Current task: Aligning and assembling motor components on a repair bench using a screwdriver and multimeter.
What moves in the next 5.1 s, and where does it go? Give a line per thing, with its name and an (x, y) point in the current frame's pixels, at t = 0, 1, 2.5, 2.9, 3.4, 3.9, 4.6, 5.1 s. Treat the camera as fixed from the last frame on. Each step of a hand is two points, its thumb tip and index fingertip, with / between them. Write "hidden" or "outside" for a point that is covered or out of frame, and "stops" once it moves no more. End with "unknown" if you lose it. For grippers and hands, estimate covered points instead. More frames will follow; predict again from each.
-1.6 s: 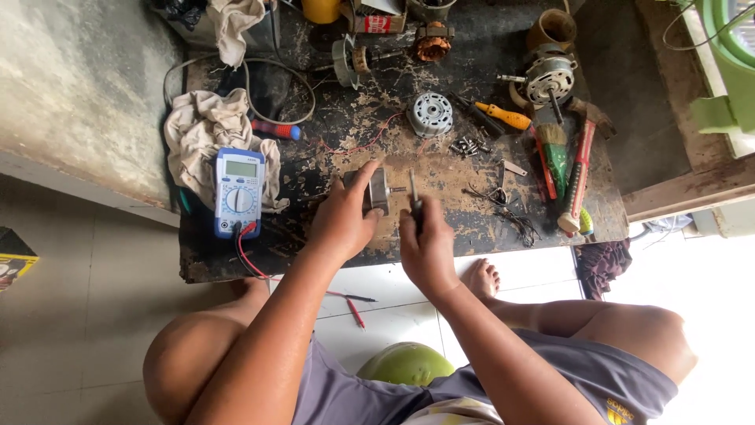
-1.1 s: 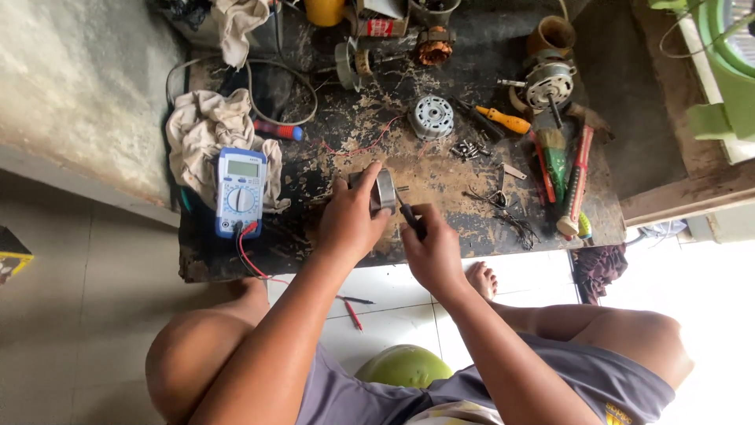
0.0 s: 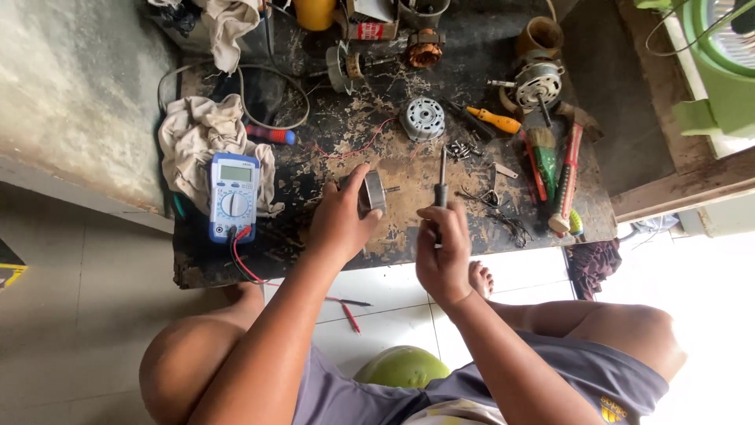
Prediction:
silver fan motor with shaft: (369, 192) (367, 193) (370, 195) (371, 195) (369, 194) (370, 194) (378, 201) (382, 217)
black-handled screwdriver: (441, 191) (397, 209) (407, 181) (409, 181) (410, 180) (412, 185) (408, 227) (420, 242)
left hand: (377, 214)/(365, 167) (374, 215)/(363, 168) (375, 214)/(366, 167) (375, 214)/(367, 168) (375, 214)/(368, 166) (377, 217)/(376, 169) (370, 229)/(397, 186) (349, 225)/(388, 191)
right hand: (429, 224)/(420, 214) (400, 240)/(390, 234) (388, 185)/(389, 195) (390, 184)/(391, 196) (390, 184)/(392, 198) (394, 189)/(396, 202) (383, 233)/(386, 241) (415, 260)/(417, 235)

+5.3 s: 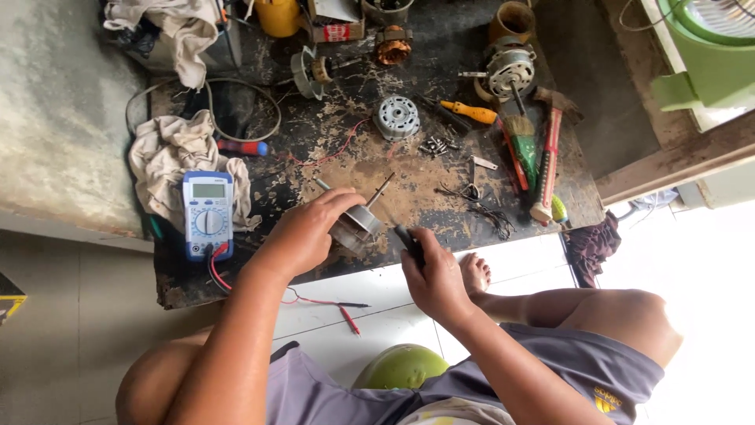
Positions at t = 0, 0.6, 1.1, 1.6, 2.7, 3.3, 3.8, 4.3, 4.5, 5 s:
silver fan motor with shaft: (355, 227) (355, 227) (362, 231) (378, 244) (371, 251) (344, 219) (287, 177) (282, 173) (284, 166) (302, 177)
black-handled screwdriver: (403, 235) (394, 224) (415, 232) (463, 186) (418, 237) (424, 241) (342, 215) (331, 209) (362, 212) (342, 215)
left hand: (318, 231)/(364, 199) (318, 230)/(357, 201) (319, 248)/(356, 219) (345, 258)/(374, 244) (340, 264)/(365, 247) (341, 249)/(319, 202) (313, 203)/(255, 173) (314, 195)/(248, 174) (312, 187)/(244, 173) (338, 194)/(271, 176)
right hand: (405, 257)/(408, 237) (402, 236)/(402, 229) (424, 255)/(422, 242) (477, 204)/(470, 196) (433, 264)/(427, 250) (427, 261)/(430, 246) (341, 249)/(336, 246) (332, 239)/(337, 252) (346, 236)/(334, 250) (322, 239)/(324, 249)

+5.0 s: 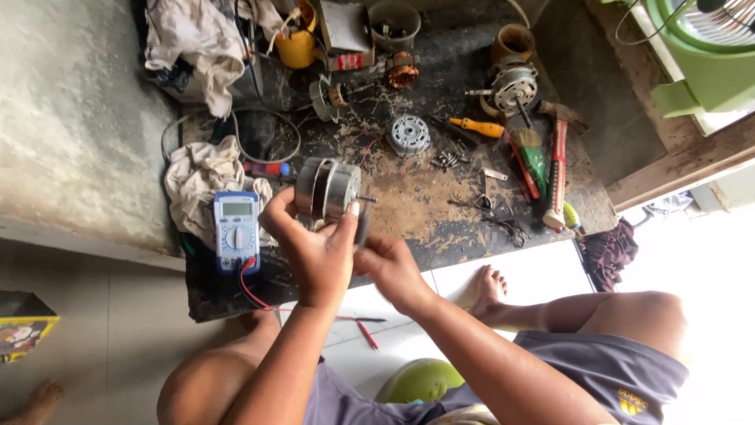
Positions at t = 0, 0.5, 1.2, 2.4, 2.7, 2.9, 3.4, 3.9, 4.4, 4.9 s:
silver fan motor with shaft: (327, 189) (328, 185) (333, 195) (343, 210) (343, 210) (347, 211) (346, 217) (349, 218) (351, 221) (349, 207)
black-handled screwdriver: (362, 224) (420, 192) (394, 230) (396, 214) (386, 216) (385, 218) (392, 219) (392, 219) (402, 214) (432, 201)
left hand: (360, 203)/(298, 189) (354, 210)/(296, 189) (344, 202)/(302, 198) (358, 219)/(317, 201) (359, 223)/(320, 201) (362, 225)/(323, 204) (363, 237)/(323, 211) (368, 240)/(329, 208) (371, 245)/(330, 213) (367, 224)/(332, 209)
right hand: (344, 248)/(346, 257) (419, 199)/(418, 217) (387, 245)/(394, 246) (375, 214)/(375, 222) (369, 229)/(370, 234) (364, 228)/(369, 230) (372, 225)/(374, 240) (373, 230)/(378, 236) (392, 222)/(390, 211) (425, 210)/(428, 201)

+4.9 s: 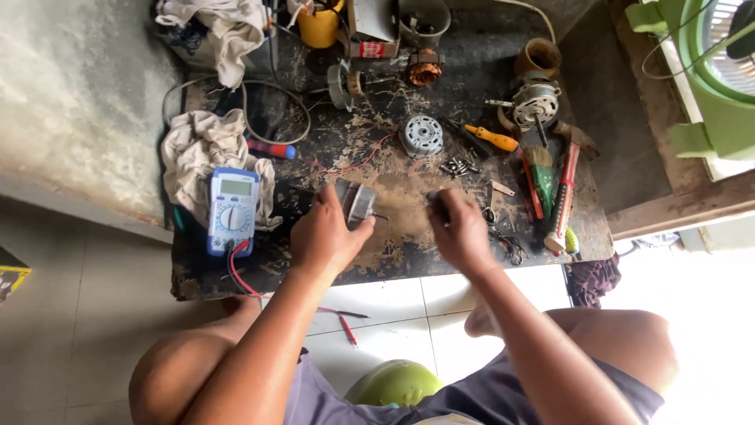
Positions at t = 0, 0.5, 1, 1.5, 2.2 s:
silver fan motor with shaft: (355, 202) (369, 190) (364, 190) (368, 197) (368, 197)
black-handled screwdriver: (438, 205) (485, 159) (484, 163) (441, 163) (405, 167)
left hand: (372, 222)/(337, 201) (389, 206)/(344, 179) (393, 205)/(340, 170) (377, 173)/(384, 162) (366, 175)/(363, 177)
right hand: (429, 214)/(434, 205) (476, 174)/(482, 161) (479, 169)/(482, 165) (417, 175)/(411, 158) (377, 177)/(379, 183)

